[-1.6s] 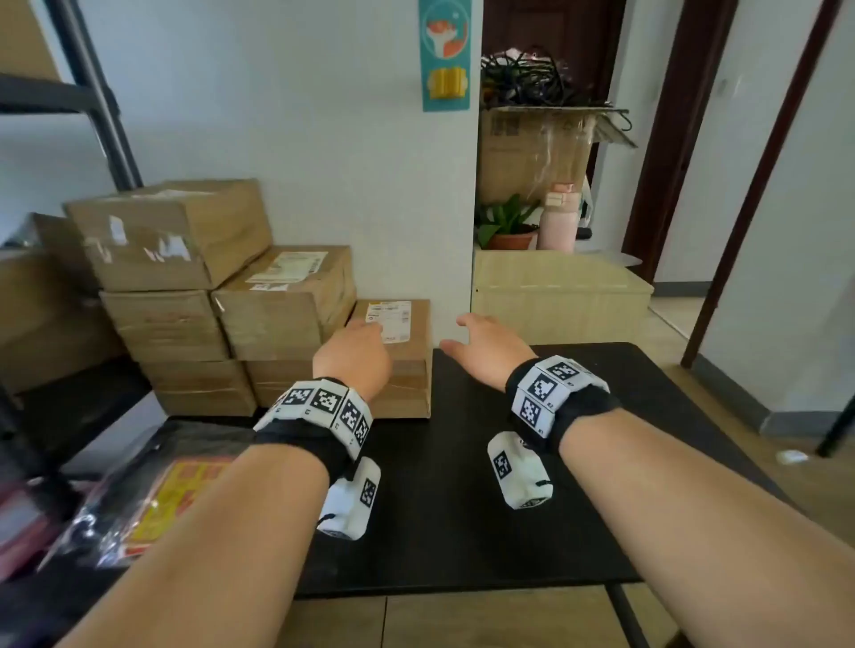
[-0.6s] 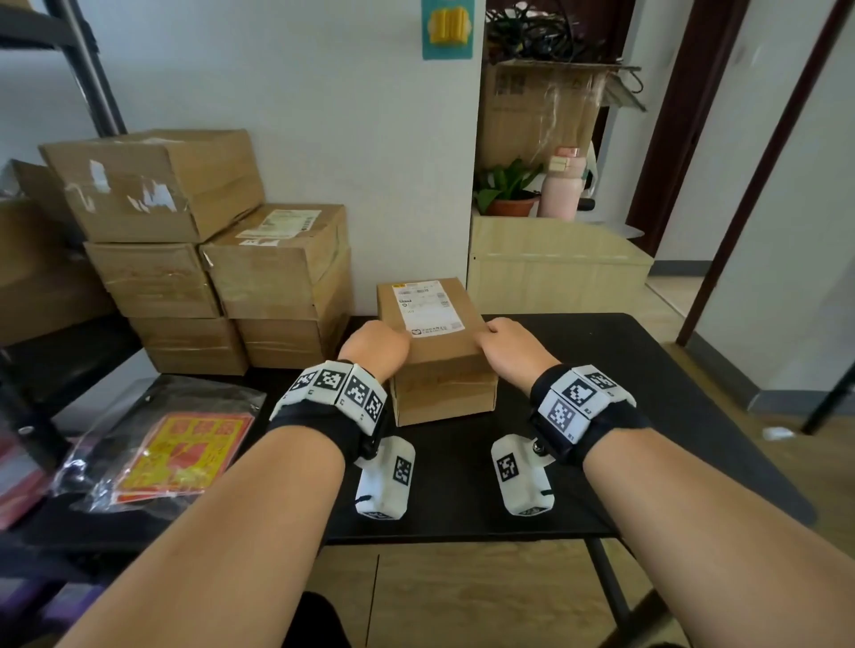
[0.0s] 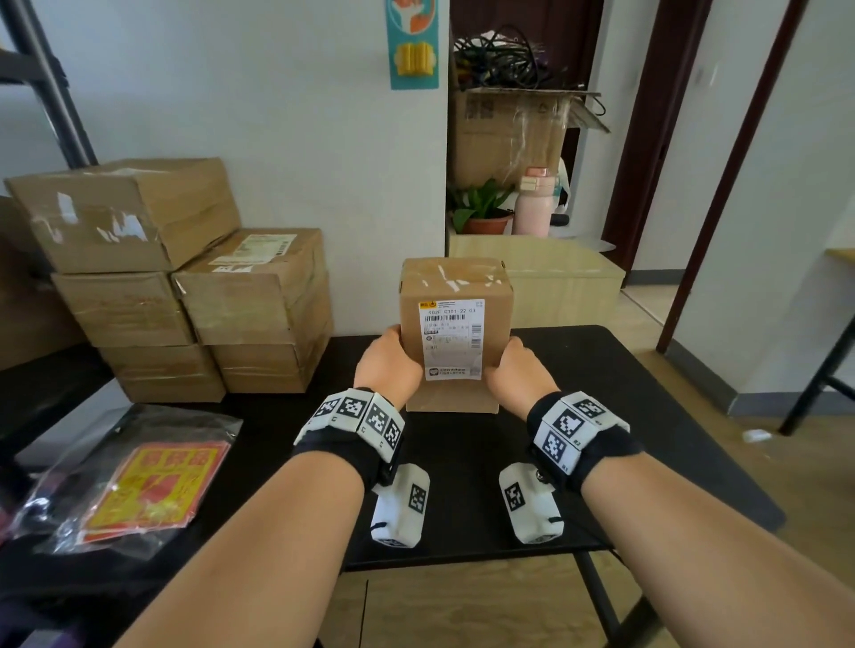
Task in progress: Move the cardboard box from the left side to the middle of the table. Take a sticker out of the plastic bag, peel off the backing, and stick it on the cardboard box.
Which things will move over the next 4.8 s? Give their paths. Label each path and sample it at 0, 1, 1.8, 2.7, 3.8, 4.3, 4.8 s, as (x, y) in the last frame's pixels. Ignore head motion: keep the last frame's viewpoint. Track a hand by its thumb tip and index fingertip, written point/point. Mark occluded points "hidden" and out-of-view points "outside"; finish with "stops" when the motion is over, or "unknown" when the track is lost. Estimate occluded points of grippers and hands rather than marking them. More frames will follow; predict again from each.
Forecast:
clear plastic bag of stickers: (134, 478) (134, 478) (188, 444) (221, 474) (262, 462) (249, 467) (251, 455)
yellow and red fragile sticker: (158, 485) hidden (187, 482) (154, 484) (252, 458) (244, 463) (264, 442)
left hand: (418, 355)/(411, 334) (216, 405)/(222, 377) (141, 443)/(133, 424) (288, 483)/(249, 473) (214, 471)/(228, 461) (216, 468)/(227, 469) (215, 469)/(223, 454)
right hand: (486, 365)/(501, 353) (343, 375)/(335, 351) (263, 426)/(260, 402) (314, 392)/(317, 378) (298, 438)/(294, 432) (267, 455)/(269, 455) (288, 418)/(283, 421)

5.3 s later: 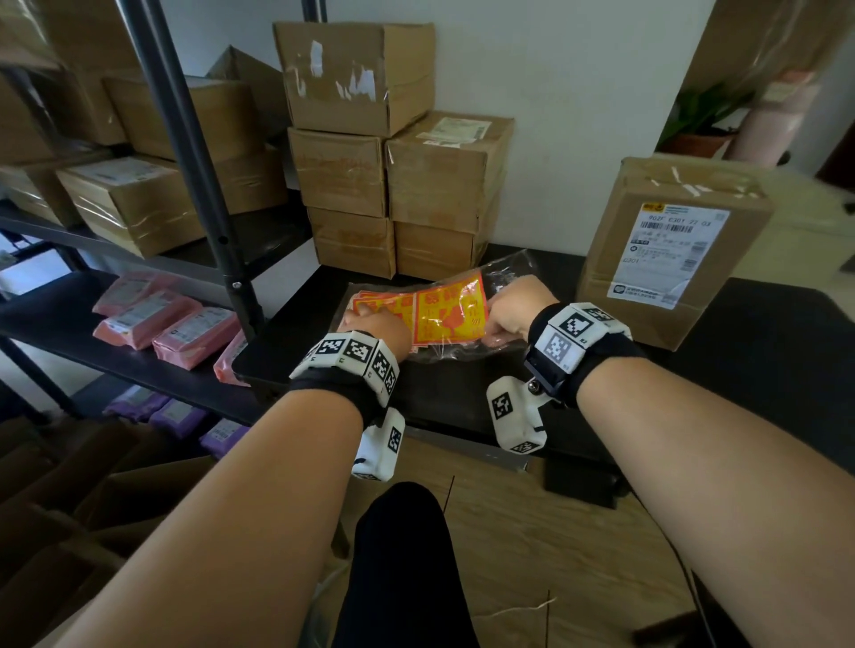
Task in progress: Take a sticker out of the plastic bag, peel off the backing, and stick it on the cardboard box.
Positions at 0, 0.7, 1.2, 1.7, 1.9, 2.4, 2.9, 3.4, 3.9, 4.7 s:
clear plastic bag of stickers: (430, 313) (456, 323) stops
yellow and red fragile sticker: (449, 310) (566, 247) (658, 244) (704, 250) (697, 267) (714, 276) (704, 265) (680, 306) (679, 303) (754, 300)
left hand: (386, 343)/(370, 310) (518, 246)/(517, 255) (609, 267)/(606, 266) (648, 271)/(643, 271) (646, 283)/(646, 281) (654, 273)/(654, 273) (671, 282)/(676, 279) (693, 288)/(693, 282) (689, 287)/(690, 288) (599, 299)/(597, 297)
right hand: (482, 326)/(485, 329) (624, 263)/(609, 254) (737, 270)/(750, 237) (735, 279)/(757, 243) (762, 283)/(778, 242) (738, 291)/(781, 238) (693, 297)/(685, 289) (702, 292)/(691, 281) (710, 292)/(693, 299) (852, 287)/(840, 280)

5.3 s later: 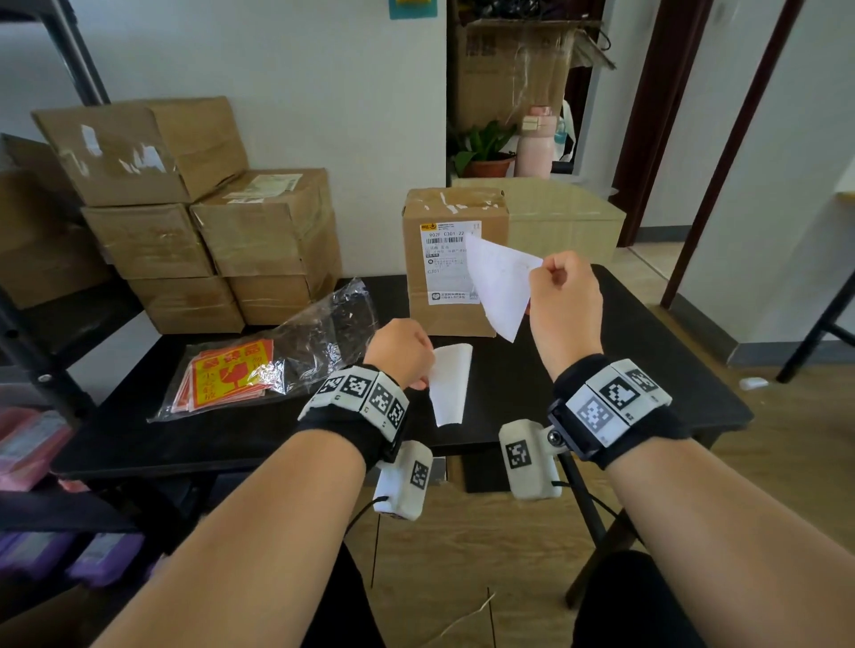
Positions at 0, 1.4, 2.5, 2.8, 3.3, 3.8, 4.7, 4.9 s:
yellow and red fragile sticker: (501, 282) (457, 252) (468, 203) (460, 172) (455, 185) (455, 185) (456, 203) (458, 202)
white sticker backing paper: (450, 379) (531, 368) stops
left hand: (427, 365)/(428, 355) (480, 290)/(459, 285) (435, 201)/(413, 192) (432, 164)/(404, 157) (431, 183)/(406, 172) (430, 185)/(408, 171) (431, 197)/(447, 199) (439, 194)/(446, 201)
right hand: (544, 266)/(539, 260) (481, 264)/(470, 268) (503, 209)/(519, 200) (494, 171)/(511, 158) (489, 184)/(497, 173) (485, 186)/(493, 177) (481, 196)/(465, 190) (476, 192)/(461, 195)

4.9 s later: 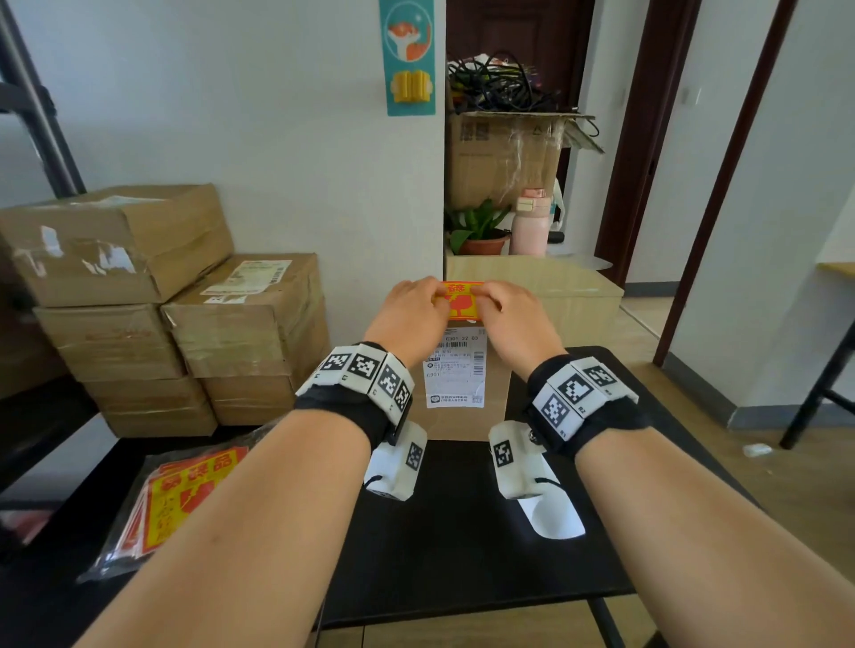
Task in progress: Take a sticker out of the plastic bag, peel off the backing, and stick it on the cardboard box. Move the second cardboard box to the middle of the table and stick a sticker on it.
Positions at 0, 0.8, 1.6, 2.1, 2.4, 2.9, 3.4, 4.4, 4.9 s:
small cardboard box with white shipping label: (456, 363) (456, 363) (459, 360) (534, 340) (585, 334) (588, 324) (585, 323) (596, 319) (596, 319)
taped cardboard box with label and torn paper marks: (244, 314) (244, 314) (244, 314) (244, 314) (244, 314) (244, 314) (244, 314) (267, 315) (293, 310)
yellow and red fragile sticker: (460, 302) (458, 303) (457, 301) (538, 281) (592, 278) (598, 270) (588, 259) (595, 269) (595, 269)
left hand: (439, 294)/(445, 298) (448, 304)/(434, 284) (444, 302)/(431, 307) (522, 283)/(506, 302) (583, 283)/(574, 299) (594, 289)/(576, 284) (518, 266)/(496, 247) (213, 295)/(229, 304) (224, 283)/(224, 267)
right hand: (480, 294)/(462, 293) (483, 301)/(471, 284) (493, 302)/(498, 305) (577, 285)/(578, 296) (627, 283)/(631, 295) (631, 291)/(656, 279) (590, 258)/(597, 234) (274, 278)/(293, 312) (328, 301)/(325, 317)

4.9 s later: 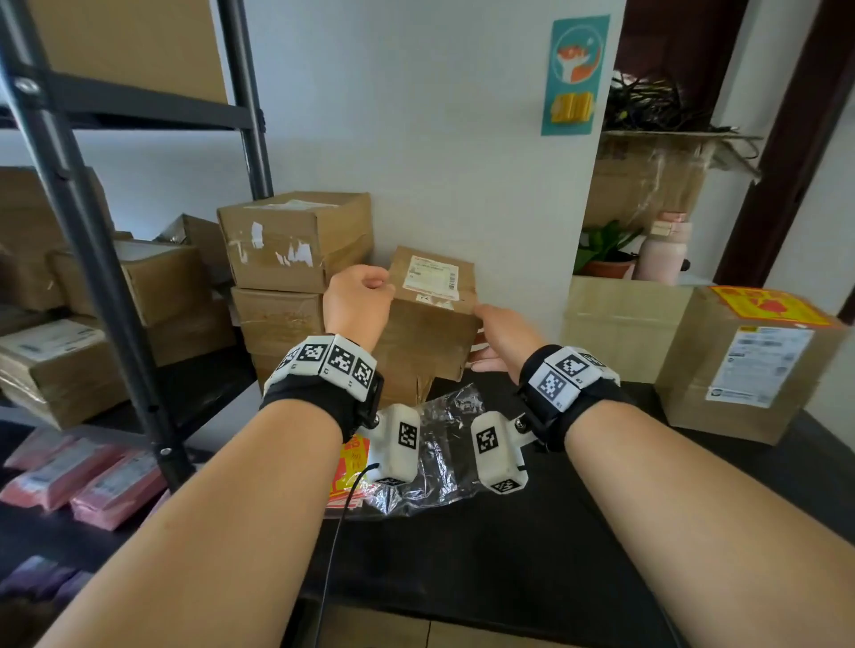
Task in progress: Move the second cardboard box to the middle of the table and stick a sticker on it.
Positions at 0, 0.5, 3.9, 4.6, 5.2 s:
taped cardboard box with label and torn paper marks: (426, 313) (541, 291) (617, 399) stops
clear plastic bag of stickers: (407, 461) (407, 461) (374, 484) (421, 623) (421, 623)
yellow and red fragile sticker: hidden hidden (382, 457) (490, 378) (593, 377)
left hand: (385, 283)/(385, 269) (523, 317)/(517, 309) (368, 458)/(361, 462) (414, 400)/(420, 406) (550, 408)/(554, 415)
right hand: (471, 308)/(464, 324) (610, 327)/(608, 306) (401, 463)/(400, 467) (543, 375)/(533, 378) (650, 391)/(655, 367)

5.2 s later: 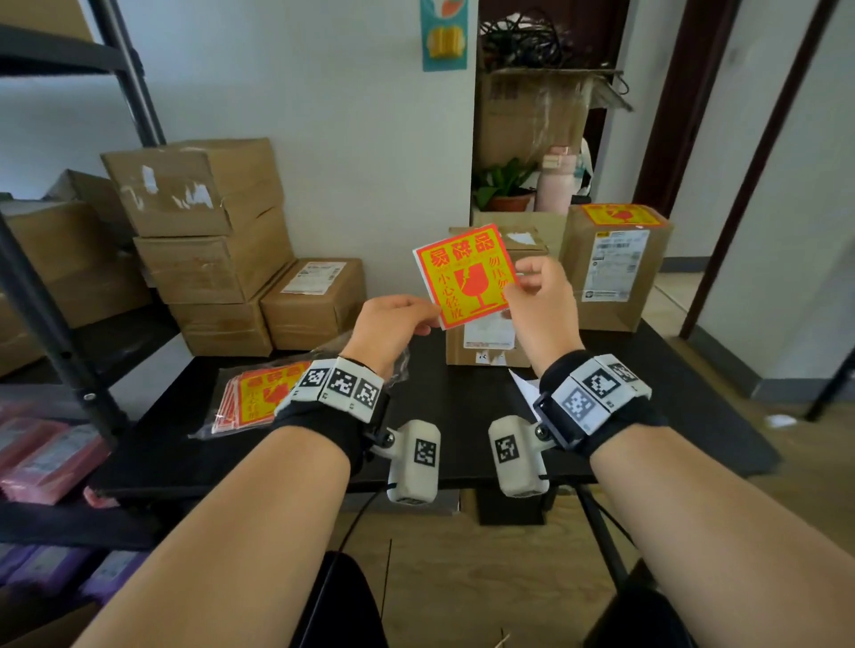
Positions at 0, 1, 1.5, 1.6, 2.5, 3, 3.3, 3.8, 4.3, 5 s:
yellow and red fragile sticker: (468, 277) (465, 256) (477, 259) (488, 269) (511, 282) (481, 307) (485, 287) (483, 237) (497, 210) (493, 224)
white sticker backing paper: hidden hidden (463, 285) (462, 284) (474, 389) stops
left hand: (435, 306)/(440, 313) (463, 290)/(463, 285) (445, 292)/(452, 296) (440, 293)/(447, 299) (447, 323)/(448, 321) (478, 246)/(459, 280) (460, 263)/(459, 277) (436, 216)/(446, 224) (464, 215)/(462, 206) (476, 224)/(469, 220)
right hand: (512, 282)/(516, 263) (466, 303)/(468, 300) (512, 281)/(504, 282) (525, 275)/(517, 273) (571, 268)/(565, 262) (512, 273)/(501, 268) (501, 271)/(489, 269) (531, 252)/(533, 246) (537, 211)/(532, 207) (526, 223)/(521, 224)

